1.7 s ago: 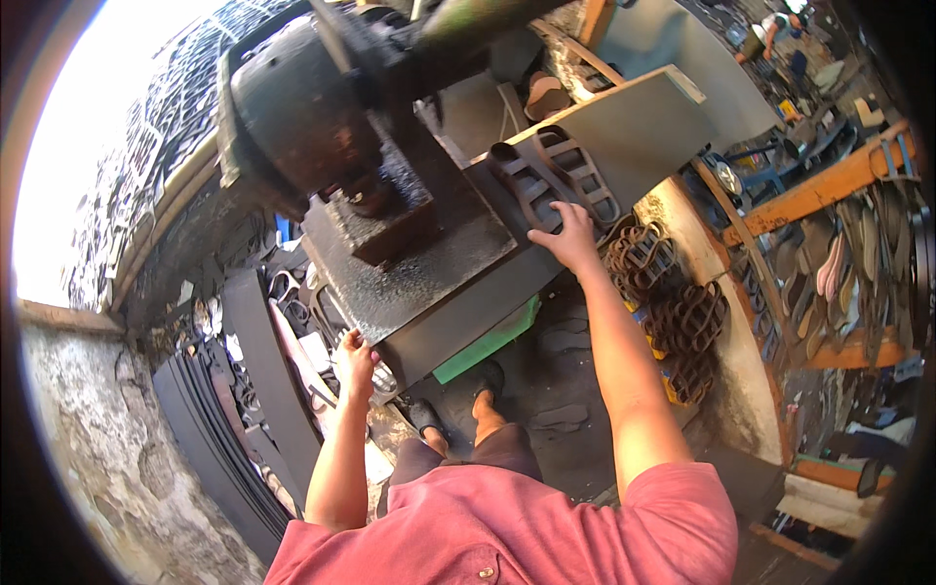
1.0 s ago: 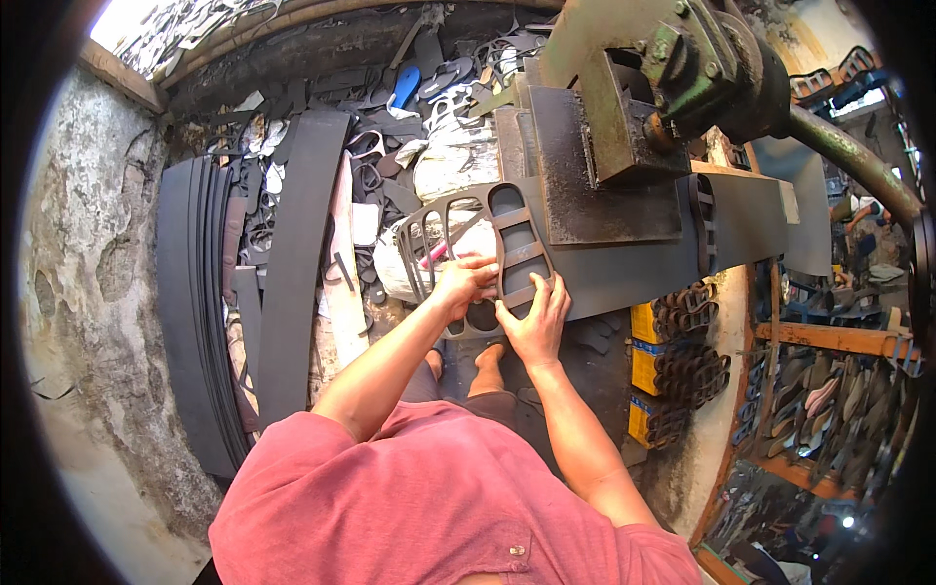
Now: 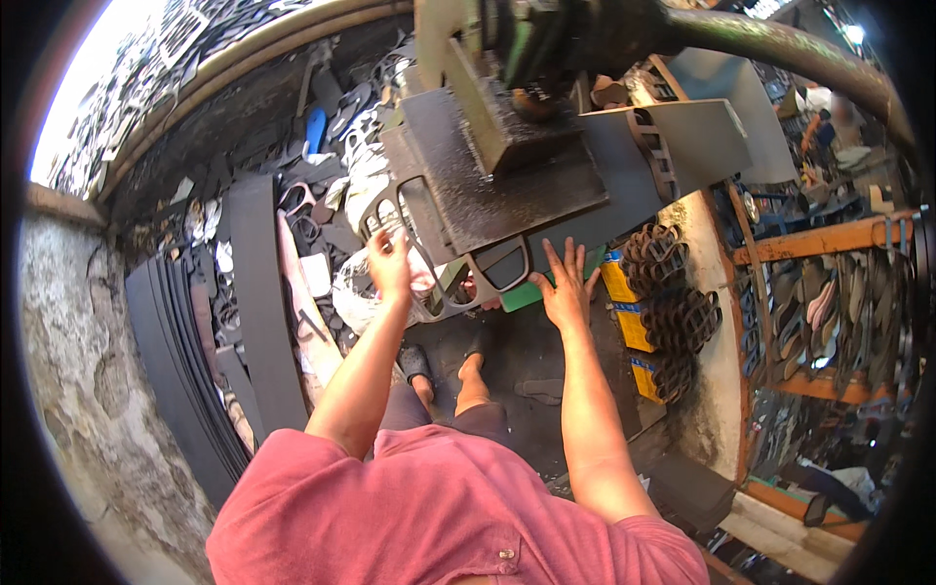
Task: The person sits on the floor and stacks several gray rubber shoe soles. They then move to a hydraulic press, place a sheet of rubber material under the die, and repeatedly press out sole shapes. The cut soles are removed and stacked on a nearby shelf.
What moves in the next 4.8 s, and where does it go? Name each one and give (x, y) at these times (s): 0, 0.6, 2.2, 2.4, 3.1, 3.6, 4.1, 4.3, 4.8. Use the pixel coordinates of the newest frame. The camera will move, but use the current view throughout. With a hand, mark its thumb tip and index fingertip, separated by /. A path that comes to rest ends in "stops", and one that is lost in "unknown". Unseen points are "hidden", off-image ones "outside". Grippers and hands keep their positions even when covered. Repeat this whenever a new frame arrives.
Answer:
sole-shaped metal cutting die: (494, 252) (494, 252) (494, 252) (450, 251) (523, 321) (571, 417) (529, 319) (591, 218) (651, 142)
sole-shaped metal cutting die: (654, 154) (654, 154) (654, 154) (654, 154) (654, 154) (654, 154) (654, 154) (654, 154) (617, 145)
long dark gray rubber sheet: (592, 222) (614, 128) (593, 215) (581, 233) (581, 233) (581, 233) (581, 233) (581, 233) (583, 218)
long green metal press lever: (790, 51) (790, 51) hidden (790, 51) hidden hidden hidden hidden (766, 38)
gray rubber shoe sole: hidden hidden hidden hidden (493, 277) (481, 352) (545, 376) stops
left hand: (408, 234)/(399, 232) (368, 175)/(356, 163) (417, 295)/(396, 283) (431, 223)/(390, 229) (516, 332)/(482, 263) (496, 398)/(538, 348) (533, 318)/(504, 255) (560, 237)/(518, 186) (430, 265)/(419, 248)
right hand: (528, 273)/(543, 240) (542, 216)/(554, 188) unknown

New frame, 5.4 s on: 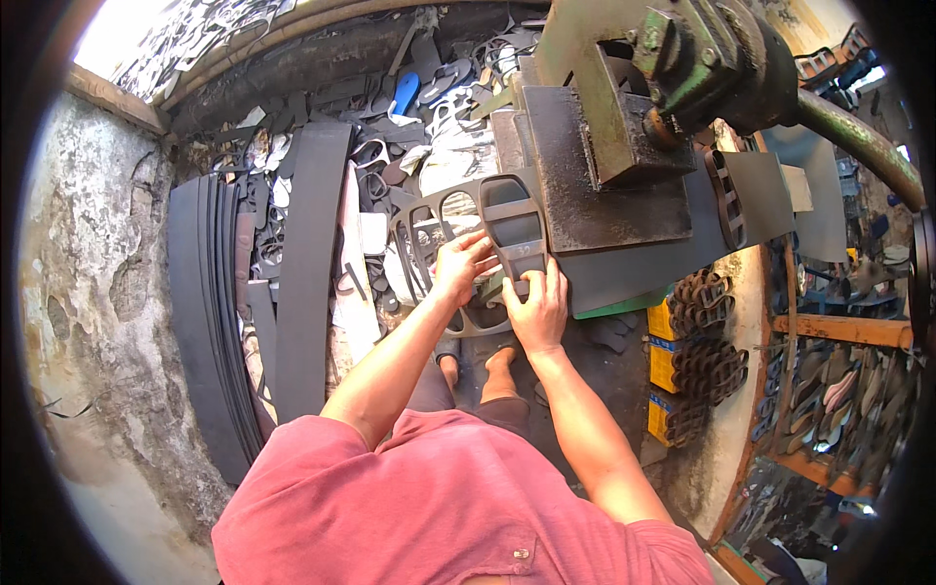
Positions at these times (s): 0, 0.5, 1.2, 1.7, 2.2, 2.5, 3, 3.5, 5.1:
sole-shaped metal cutting die: (727, 197) (727, 197) (727, 197) (727, 197) (727, 197) (727, 197) (727, 197) (727, 197) (522, 245)
sole-shaped metal cutting die: (515, 234) (522, 249) (578, 262) hidden hidden hidden hidden (462, 228) (733, 178)
long dark gray rubber sheet: (614, 272) (615, 275) (669, 259) (708, 184) (814, 281) (814, 281) (725, 188) (623, 271) (623, 271)
long green metal press lever: (863, 143) (863, 143) (863, 143) (789, 155) (727, 169) (694, 177) (768, 163) (876, 151) (870, 154)
left hand: (487, 239)/(491, 234) (496, 245)/(491, 224) (503, 204)/(487, 188) (503, 150)/(492, 138) (916, 301)/(916, 284) (683, 313)/(698, 300) (526, 257)/(525, 243) (489, 223)/(440, 206) (499, 267)/(501, 262)
right hand: (507, 282)/(529, 276) (528, 324)/(561, 289) (594, 286)/(621, 257) (621, 241)/(644, 228) (880, 303)/(901, 309) (662, 322)/(689, 325) unknown

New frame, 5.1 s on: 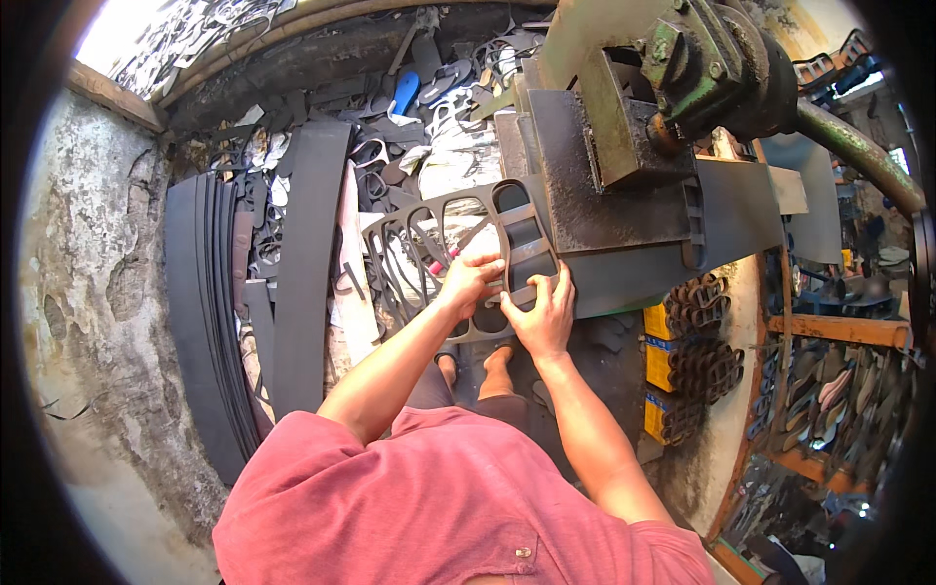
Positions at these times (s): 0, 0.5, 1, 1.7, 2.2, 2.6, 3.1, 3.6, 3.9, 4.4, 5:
sole-shaped metal cutting die: (524, 241) (526, 241) (566, 268) hidden hidden hidden hidden (517, 220) (480, 214) (501, 206) (726, 201)
long dark gray rubber sheet: (614, 278) (610, 275) (637, 262) (701, 190) (814, 293) (814, 293) (749, 194) (690, 259) (616, 255) (666, 262) (622, 254)
long green metal press lever: (863, 151) (863, 151) (863, 151) (863, 151) (756, 173) (703, 187) (777, 167) (862, 147) stops
left hand: (501, 263)/(502, 258) (509, 253)/(509, 250) (488, 229)/(472, 219) (500, 143)/(488, 129) (876, 318)/(885, 299) (676, 313)/(693, 305) (543, 251)/(545, 230) (538, 212)/(498, 197) (498, 224)/(456, 198) (554, 237)/(463, 178) (536, 280)/(514, 248)
right hand: (507, 296)/(535, 281) (516, 294)/(542, 275) (602, 283)/(620, 259) (637, 237)/(654, 216) (890, 313)/(909, 319) (661, 312)/(698, 320) unknown

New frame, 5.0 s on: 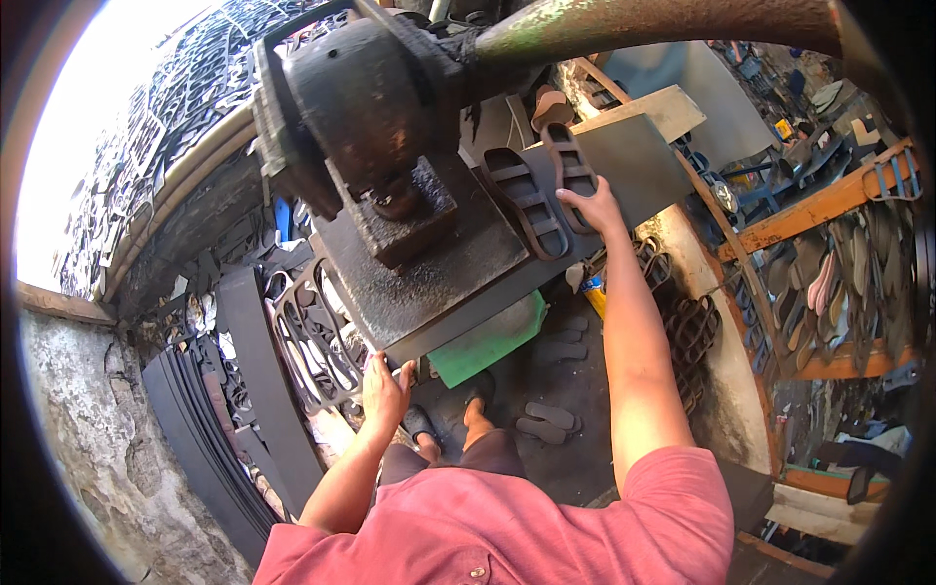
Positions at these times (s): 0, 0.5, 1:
sole-shaped metal cutting die: (572, 175) (541, 190) (492, 213)
sole-shaped metal cutting die: (526, 203) (531, 181) (369, 334)
long dark gray rubber sheet: (475, 304) (455, 326) (443, 342)
left hand: (412, 367)/(379, 349) (416, 386)/(389, 384) (356, 342)/(361, 333)
right hand: (566, 190)/(594, 174) (535, 227)/(548, 218) (379, 384)/(388, 370)

